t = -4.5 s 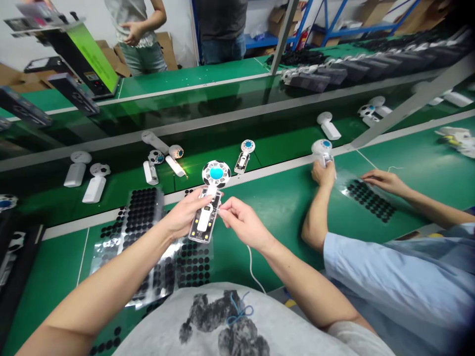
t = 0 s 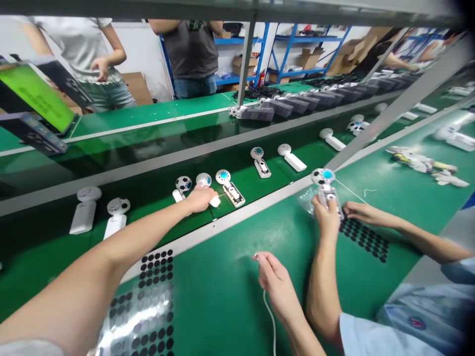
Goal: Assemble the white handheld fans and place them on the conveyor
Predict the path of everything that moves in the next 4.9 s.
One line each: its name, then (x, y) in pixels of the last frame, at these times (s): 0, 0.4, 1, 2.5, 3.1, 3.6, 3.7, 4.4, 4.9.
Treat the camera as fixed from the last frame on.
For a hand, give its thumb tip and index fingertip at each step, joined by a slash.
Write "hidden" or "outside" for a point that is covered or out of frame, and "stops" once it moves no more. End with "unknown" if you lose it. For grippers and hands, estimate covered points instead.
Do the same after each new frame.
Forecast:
white charging cable: (270, 314) (265, 346) (265, 330) outside (261, 345) (251, 323) (247, 327) outside outside
white handheld fan with glowing light: (209, 191) (190, 319) stops
white soccer-pattern handheld fan: (182, 188) (182, 188) (201, 191) (190, 277) (190, 209) (219, 207) stops
white soccer-pattern handheld fan: (116, 218) (116, 218) (116, 218) (116, 218) (116, 218) (172, 197) (169, 203) (77, 352) outside
left hand: (210, 205)/(216, 204) outside/(202, 348) (202, 197)/(203, 197) (190, 273)/(200, 249) (196, 204)/(199, 209) (185, 198)/(176, 188) (177, 201)/(182, 200) (168, 249)/(178, 250) (188, 262)/(188, 266)
right hand: (261, 253)/(254, 260) (244, 257)/(239, 261) (235, 246)/(234, 250) (202, 288)/(206, 298) (229, 250)/(235, 257) (225, 240)/(227, 246) (218, 240)/(220, 245) (173, 285)/(178, 290) (182, 288)/(186, 293)

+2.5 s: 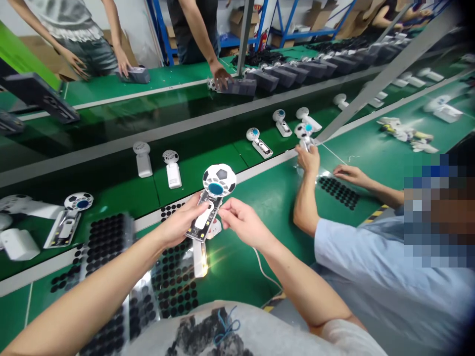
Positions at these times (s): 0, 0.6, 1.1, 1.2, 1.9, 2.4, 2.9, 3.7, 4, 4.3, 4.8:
white charging cable: (260, 267) (260, 246) (252, 237) (250, 238) (245, 260) (248, 267) (246, 254) (243, 236) (240, 252) (243, 267) (249, 274)
white soccer-pattern handheld fan: (212, 202) (204, 164) (230, 157) stops
white soccer-pattern handheld fan: (172, 168) (172, 168) (184, 156) (184, 158) (162, 202) (179, 208) (200, 162) (228, 159) stops
white handheld fan: (142, 159) (142, 159) (142, 159) (142, 159) (142, 159) (142, 159) (142, 159) (189, 169) (179, 195) (173, 208) (174, 212)
left hand: (210, 203)/(214, 193) (205, 166)/(207, 170) (193, 163)/(184, 156) (187, 165)/(191, 164) (192, 188)/(198, 191) (208, 195)/(207, 201) (211, 161)/(207, 165) (195, 175)/(201, 173) (192, 189)/(202, 190) (190, 198)/(199, 195) (196, 203)/(197, 202)
right hand: (220, 211)/(223, 218) (236, 194)/(240, 201) (232, 189)/(233, 195) (227, 188)/(228, 193) (199, 209)/(202, 213) (205, 213)/(207, 218) unknown

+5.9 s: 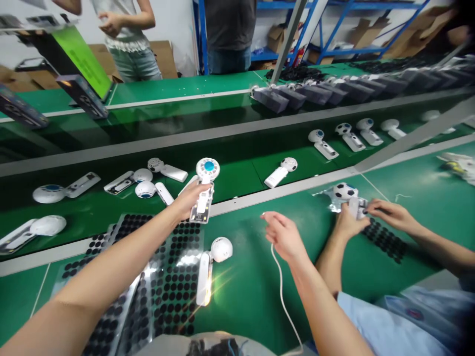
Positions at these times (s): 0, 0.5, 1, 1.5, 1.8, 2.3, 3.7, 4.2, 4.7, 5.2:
white charging cable: (281, 285) (269, 270) (262, 299) (273, 321) (270, 316) (276, 271) (276, 257) outside outside outside
white handheld fan: (203, 190) (297, 160) stops
white soccer-pattern handheld fan: hidden (209, 176) (215, 202) (223, 215) (225, 216) (304, 206) stops
white handheld fan: (154, 191) (154, 191) (154, 191) (154, 191) (154, 191) (195, 183) (245, 231) stops
white soccer-pattern handheld fan: (167, 169) (167, 169) (167, 169) (167, 169) (167, 169) (167, 169) (227, 156) (210, 251) (256, 310) (275, 280)
left hand: (220, 189)/(218, 190) (211, 186)/(201, 178) (216, 203)/(221, 210) (225, 227)/(227, 217) (229, 226)/(230, 215) (229, 183)/(232, 174) (227, 159)/(230, 157) (220, 210)/(237, 214) (243, 234)/(265, 242) (271, 250)/(266, 245)
right hand: (259, 214)/(258, 218) (258, 208)/(255, 211) (232, 216)/(231, 221) (231, 233)/(231, 241) (234, 231)/(233, 237) (262, 208)/(260, 213) (264, 212)/(259, 218) (242, 249)/(242, 252) (264, 293)/(265, 296) (264, 267)/(264, 271)

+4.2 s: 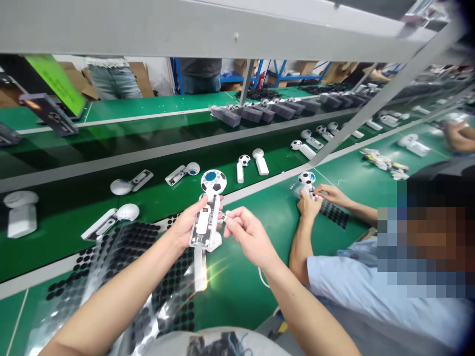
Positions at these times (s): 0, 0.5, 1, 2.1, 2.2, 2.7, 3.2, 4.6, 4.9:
white charging cable: (262, 279) (290, 307) (284, 291) (277, 250) (278, 251) (294, 277) (297, 281) (279, 269) (279, 254)
white soccer-pattern handheld fan: (208, 208) (240, 233) (251, 225) (256, 173) stops
white handheld fan: (182, 173) (182, 173) (182, 173) (221, 171) (233, 187) (247, 210) (252, 217) (262, 206) (262, 206)
white handheld fan: (131, 183) (131, 183) (131, 183) (131, 183) (131, 183) (131, 183) (131, 183) (203, 163) (206, 169)
left hand: (210, 198)/(223, 199) (228, 208)/(244, 214) (248, 217)/(245, 218) (223, 174)/(224, 176) (234, 189)/(237, 189) (250, 212)/(254, 210) (256, 217)/(256, 215) (212, 170)/(207, 164) unknown
right hand: (229, 218)/(229, 222) (245, 237)/(246, 241) (246, 232)/(246, 236) (256, 204)/(254, 210) (254, 204)/(252, 209) (260, 218)/(259, 223) (260, 225)/(262, 230) (249, 223)/(247, 229) (255, 217)/(253, 223)

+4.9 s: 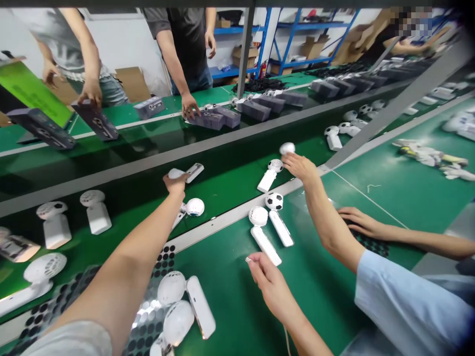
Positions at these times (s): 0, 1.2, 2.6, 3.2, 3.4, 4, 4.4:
white charging cable: (286, 336) outside outside outside outside outside outside
white handheld fan: (179, 190) (177, 351) (235, 257) (248, 240) stops
white handheld fan: (189, 211) (189, 211) (189, 211) (228, 196) (205, 236) outside (199, 335)
right hand: (250, 260)/(248, 266) (216, 353)/(213, 354) (271, 282)/(266, 282) (251, 275)/(246, 275) (249, 272)/(245, 273) (219, 317)/(221, 325) (227, 308)/(226, 316)

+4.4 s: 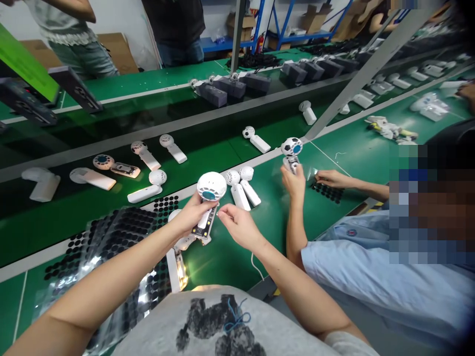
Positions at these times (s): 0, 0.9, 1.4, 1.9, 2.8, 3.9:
white charging cable: (253, 263) (255, 254) (253, 253) (237, 200) (260, 251) (283, 232)
white handheld fan: (209, 206) (227, 198) stops
white handheld fan with glowing light: (147, 188) (167, 179) (184, 209) stops
white handheld fan: (172, 148) (172, 148) (172, 148) (201, 131) (215, 180) (278, 162)
left hand: (214, 196)/(211, 188) (174, 190)/(169, 179) (183, 175)/(179, 172) (205, 132)/(206, 134) (216, 178)/(220, 185) (281, 168)/(277, 168)
right hand: (223, 212)/(223, 218) (232, 202)/(230, 206) (229, 204)/(227, 210) (237, 199)/(233, 205) (222, 201)/(221, 203) (271, 207)/(272, 215)

